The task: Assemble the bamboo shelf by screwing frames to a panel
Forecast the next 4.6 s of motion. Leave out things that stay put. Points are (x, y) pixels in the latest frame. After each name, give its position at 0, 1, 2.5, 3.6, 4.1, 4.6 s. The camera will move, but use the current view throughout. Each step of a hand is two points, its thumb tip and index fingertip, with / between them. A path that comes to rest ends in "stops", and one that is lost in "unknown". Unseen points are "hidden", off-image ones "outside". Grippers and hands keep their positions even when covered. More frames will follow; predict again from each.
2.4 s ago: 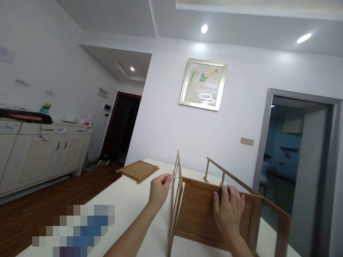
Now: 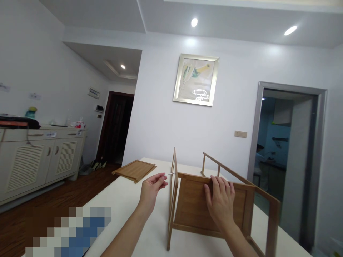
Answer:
left hand: (165, 176)/(165, 173) (166, 174)/(165, 172) (167, 169)/(163, 164) (166, 170)/(167, 168) (166, 168)/(167, 170) (166, 171)/(165, 168)

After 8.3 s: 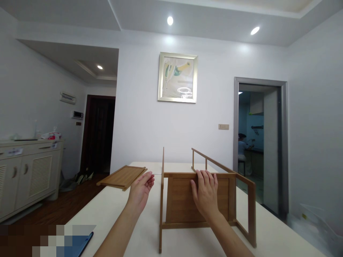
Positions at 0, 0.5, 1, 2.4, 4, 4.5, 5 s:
small silver hex key: (156, 174) (156, 174) (156, 174) (155, 173) (153, 222) stops
left hand: (151, 173)/(151, 173) (152, 173)/(151, 171) (153, 172)/(151, 170) (152, 172)/(149, 171) (146, 217)/(150, 216) (147, 224)/(151, 224) (145, 224)/(150, 223)

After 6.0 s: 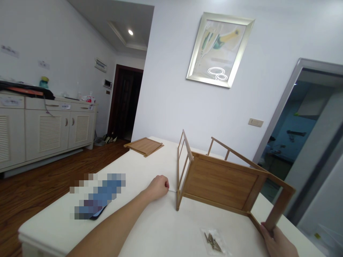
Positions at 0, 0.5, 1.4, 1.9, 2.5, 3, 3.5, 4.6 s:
right hand: (261, 222)/(262, 228) (264, 221)/(264, 226) (190, 197)/(182, 189) (191, 198)/(181, 188) (190, 198)/(181, 189) (191, 198)/(181, 190) (191, 198)/(182, 191) (191, 198)/(182, 192)

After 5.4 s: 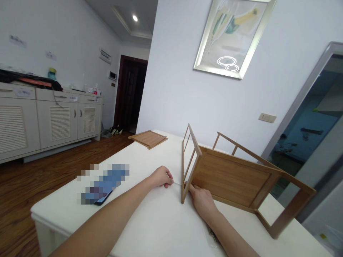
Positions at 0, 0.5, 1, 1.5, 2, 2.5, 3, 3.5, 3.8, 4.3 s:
small silver hex key: (176, 183) (177, 184) (177, 184) (178, 174) (179, 179) stops
left hand: (172, 183)/(172, 181) (172, 186)/(174, 184) (169, 184)/(171, 183) (178, 178)/(177, 179) (176, 181)/(179, 181) (175, 180)/(178, 183) (177, 182)/(180, 178) (180, 177)/(180, 180) (179, 179)/(178, 182) (180, 179)/(178, 183)

